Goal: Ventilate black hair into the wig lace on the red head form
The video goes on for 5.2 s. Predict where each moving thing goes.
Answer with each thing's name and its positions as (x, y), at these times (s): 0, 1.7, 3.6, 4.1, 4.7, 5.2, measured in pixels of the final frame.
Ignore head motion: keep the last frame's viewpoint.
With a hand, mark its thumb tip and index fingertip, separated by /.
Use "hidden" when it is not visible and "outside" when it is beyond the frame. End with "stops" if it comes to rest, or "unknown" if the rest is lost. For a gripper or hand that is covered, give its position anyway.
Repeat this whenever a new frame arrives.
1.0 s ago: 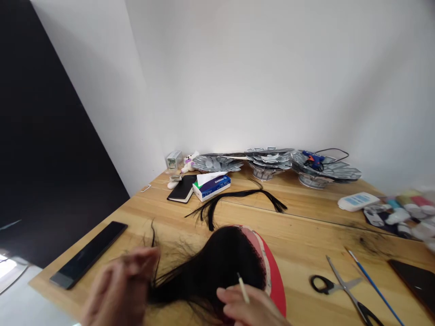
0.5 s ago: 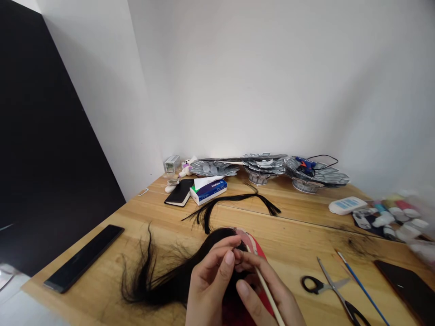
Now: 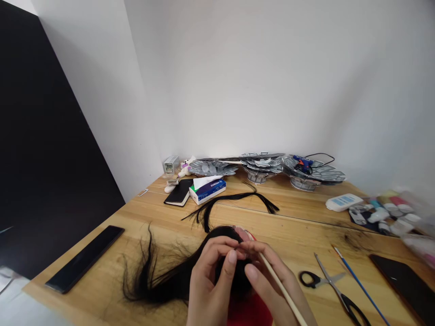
wooden-handled ventilating needle: (282, 290) (366, 278) outside outside outside outside
thin strand of black hair: (239, 248) (181, 220) hidden (236, 215) (340, 279) (340, 278)
left hand: (238, 249)/(241, 261) (177, 239)/(171, 234) unknown
right hand: (245, 258)/(239, 251) (309, 246)/(304, 240) (419, 240)/(419, 272) unknown

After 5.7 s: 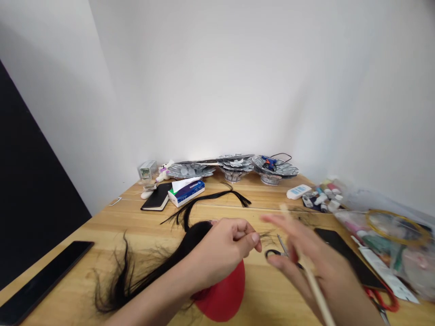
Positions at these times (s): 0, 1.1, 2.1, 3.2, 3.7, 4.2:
wooden-handled ventilating needle: (308, 270) (382, 265) (358, 268) (314, 300) (330, 286) (344, 275)
thin strand of black hair: (262, 236) (134, 185) (286, 236) (165, 193) (123, 199) (131, 210)
left hand: (266, 233)/(256, 249) (132, 181)/(129, 177) (294, 232)/(289, 257) (155, 175)/(154, 174) (120, 185)/(115, 190) (127, 187)/(126, 192)
right hand: (262, 250)/(254, 231) (318, 230)/(324, 241) (308, 220)/(303, 230) (272, 279)/(269, 305) unknown

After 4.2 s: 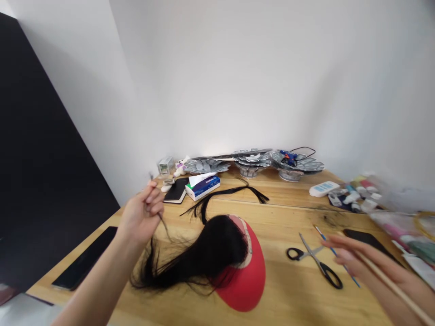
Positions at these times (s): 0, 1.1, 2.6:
wooden-handled ventilating needle: (387, 281) (357, 278) (296, 288)
thin strand of black hair: (156, 201) (114, 233) (260, 255)
left hand: (152, 180)/(152, 184) (91, 207)/(84, 214) (273, 260)/(266, 281)
right hand: (317, 249)/(308, 239) (304, 241)/(299, 251) (279, 284)/(262, 257)

